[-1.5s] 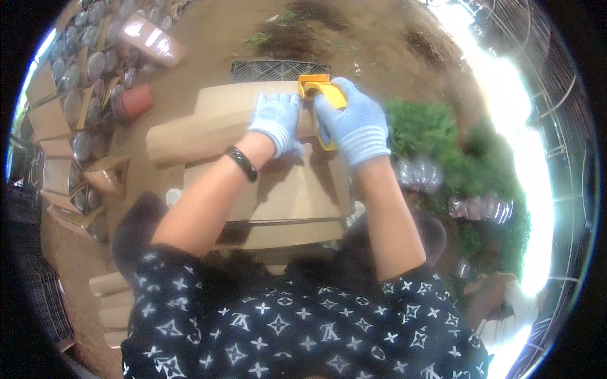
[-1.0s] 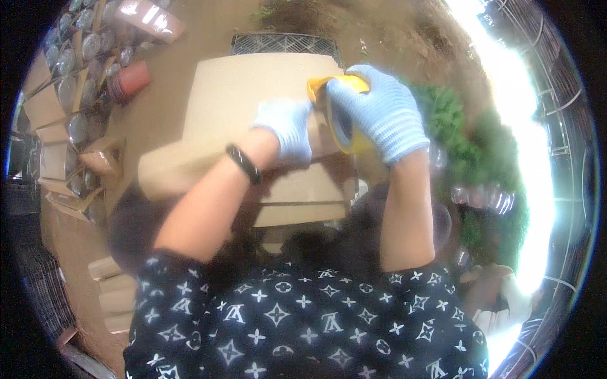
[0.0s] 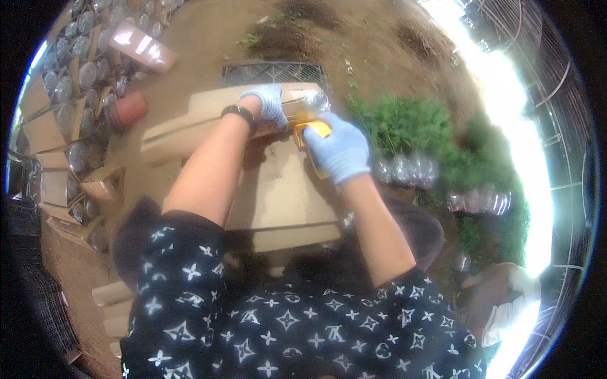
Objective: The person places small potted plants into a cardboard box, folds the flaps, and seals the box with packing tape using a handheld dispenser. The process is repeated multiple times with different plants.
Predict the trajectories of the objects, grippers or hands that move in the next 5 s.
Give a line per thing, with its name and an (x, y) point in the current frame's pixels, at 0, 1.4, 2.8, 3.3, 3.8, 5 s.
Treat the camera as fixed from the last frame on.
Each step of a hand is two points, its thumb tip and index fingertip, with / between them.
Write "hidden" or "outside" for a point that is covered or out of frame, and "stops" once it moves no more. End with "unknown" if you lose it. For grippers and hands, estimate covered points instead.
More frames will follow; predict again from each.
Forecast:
yellow tape dispenser: (314, 142) (287, 126) (287, 126) (287, 126) (287, 126) (267, 72)
plant wrapped in cardboard sleeve: (232, 118) (102, 200) hidden hidden hidden hidden
cardboard wrapping sheet: (270, 171) (270, 171) (270, 171) (270, 171) (270, 171) (231, 135)
left hand: (282, 131)/(278, 102) (157, 237)/(147, 215) unknown
right hand: (312, 136)/(325, 117) (225, 245)/(191, 178) (303, 181)/(306, 163) (248, 180)/(251, 173) (295, 160)/(303, 137) (284, 80)/(287, 74)

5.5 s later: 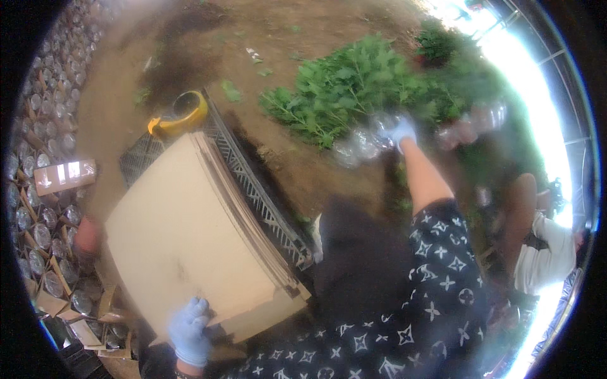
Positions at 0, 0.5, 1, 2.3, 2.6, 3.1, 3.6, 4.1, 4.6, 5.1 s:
yellow tape dispenser: (181, 115) (181, 115) (181, 115) (181, 115) (181, 115) (181, 115) (184, 111) (192, 110) (203, 267) (251, 346)
cardboard wrapping sheet: (190, 242) (185, 247) (174, 313) (154, 299) (163, 300) (151, 297) (152, 301) (167, 306) (167, 281) (156, 257)
leafy plant in plastic-wrapped pot: (381, 102) (374, 87) (116, 317) (178, 328) (146, 293) (127, 278) (147, 269) (141, 290) (145, 282) (137, 249)
left hand: (207, 318)/(207, 317) (221, 324)/(217, 312) (230, 300)/(222, 289) (233, 297)/(224, 287) (196, 247)/(196, 243) (216, 260)/(196, 243) (216, 269)/(201, 253) (208, 256)/(206, 250) (207, 228)/(210, 225) (204, 222)/(201, 206)
right hand: (377, 131)/(398, 114) (373, 127)/(384, 108) (220, 286)/(196, 218) (268, 282)/(223, 250) (241, 257)/(201, 216) (222, 252)/(209, 234) (209, 109)/(207, 99) (185, 67)/(189, 51) (179, 241)/(189, 199) (283, 333)/(289, 302)

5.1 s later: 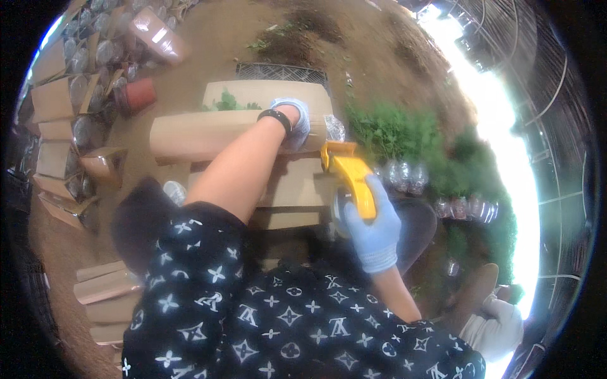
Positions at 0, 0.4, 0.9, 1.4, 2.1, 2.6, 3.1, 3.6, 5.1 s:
yellow tape dispenser: (349, 185) (333, 155) (312, 96) (317, 97) (317, 97) (317, 97) (317, 97) (317, 97) (334, 92)
cardboard wrapping sheet: (237, 135) (236, 133) (230, 168) (248, 177) (244, 164) (235, 160) (227, 153) (228, 155) (233, 177)
leafy plant in plastic-wrapped pot: (247, 112) (243, 110) (240, 140) (238, 147) hidden hidden hidden hidden (260, 166)
left hand: (292, 140)/(293, 132) (286, 143)/(288, 136) (291, 155)/(291, 156) (244, 150)/(247, 149) (210, 132)/(195, 133) (213, 130)/(207, 132) (217, 170)/(215, 134) (261, 153)/(265, 136) (304, 165)/(297, 143)
right hand: (351, 206)/(371, 181) (333, 137)/(343, 135) (316, 125)/(313, 117) (301, 194)/(303, 148) (295, 126)/(294, 128) (303, 125)/(300, 117) (311, 129)/(312, 131) (311, 133)/(310, 133) (344, 79)/(344, 71)

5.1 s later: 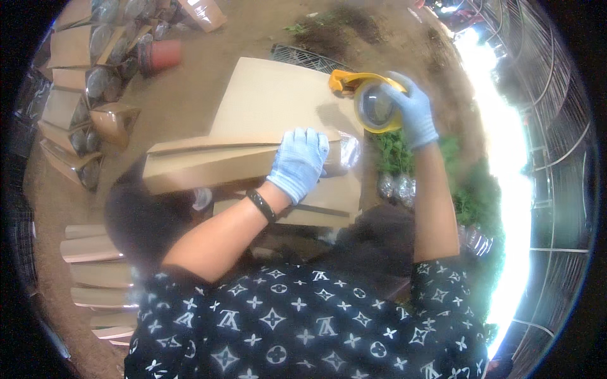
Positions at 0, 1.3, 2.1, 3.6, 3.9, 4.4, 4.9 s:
yellow tape dispenser: (372, 99) (338, 89) (350, 103) (340, 113) stops
cardboard wrapping sheet: (245, 162) (243, 103) (255, 104) (222, 90) (59, 216) (112, 311) hidden
leafy plant in plastic-wrapped pot: (275, 156) hidden hidden hidden (85, 219) (124, 308) hidden
left hand: (321, 164)/(319, 141) (308, 102)/(303, 97) (319, 111)/(319, 89) (275, 151)/(274, 141) (108, 230)/(100, 222) (129, 296)/(130, 298) (87, 244)/(75, 248)
right hand: (383, 86)/(383, 78) (336, 73)/(348, 74) (350, 101)/(365, 90) (280, 162)/(291, 124) (276, 160)/(264, 101) (377, 120)/(374, 103) (369, 147)/(371, 133)

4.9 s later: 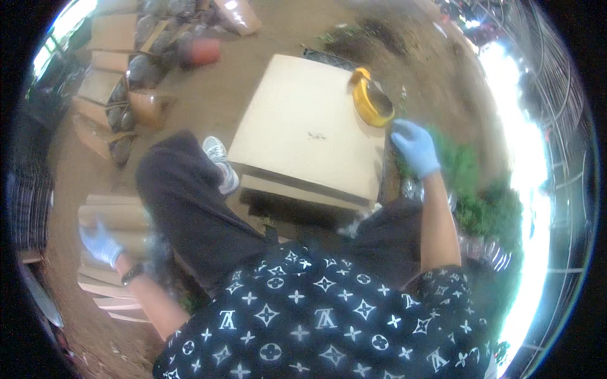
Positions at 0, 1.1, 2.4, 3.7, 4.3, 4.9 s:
yellow tape dispenser: (372, 99) (381, 69) (372, 66) stops
cardboard wrapping sheet: (311, 131) (335, 118) (329, 115) (293, 121) (289, 118) (288, 116)
left hand: (103, 217)/(90, 219) (329, 191)/(326, 190) (279, 171)/(295, 154) (254, 191)/(271, 182) (256, 196)/(259, 176) (254, 188)/(266, 176)
right hand: (393, 138)/(395, 125) (386, 83)/(391, 81) (332, 161)/(336, 165) (410, 193)/(432, 193) (445, 198)/(463, 208) (444, 201)/(450, 207)

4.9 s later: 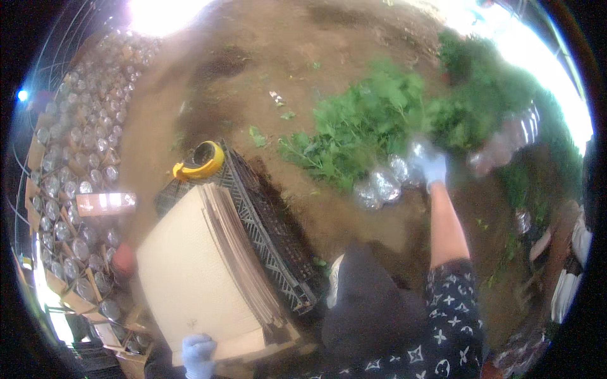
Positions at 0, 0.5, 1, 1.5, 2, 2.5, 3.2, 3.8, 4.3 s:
cardboard wrapping sheet: (194, 280) (192, 294) (192, 305) (188, 303) (181, 315) (181, 301) (183, 291) (184, 314) (187, 319)
leafy plant in plastic-wrapped pot: (406, 123) (226, 138) (184, 290) (196, 298) (210, 311) (176, 269) (162, 275) (172, 295) (192, 293)
left hand: (216, 353)/(213, 343) (243, 335)/(239, 323) (231, 329)/(230, 325) (239, 322)/(233, 314) (233, 331)/(222, 316) (204, 268)/(201, 265) (215, 282)/(190, 258) (218, 287)/(201, 279) (216, 298)/(210, 290)
right hand: (412, 163)/(426, 156) (311, 256)/(297, 206) (217, 341)/(203, 289) (237, 339)/(214, 307) (251, 337)/(226, 309) (246, 287)/(211, 261) (214, 279)/(215, 267) (225, 302)/(214, 284) (220, 160)/(215, 150)

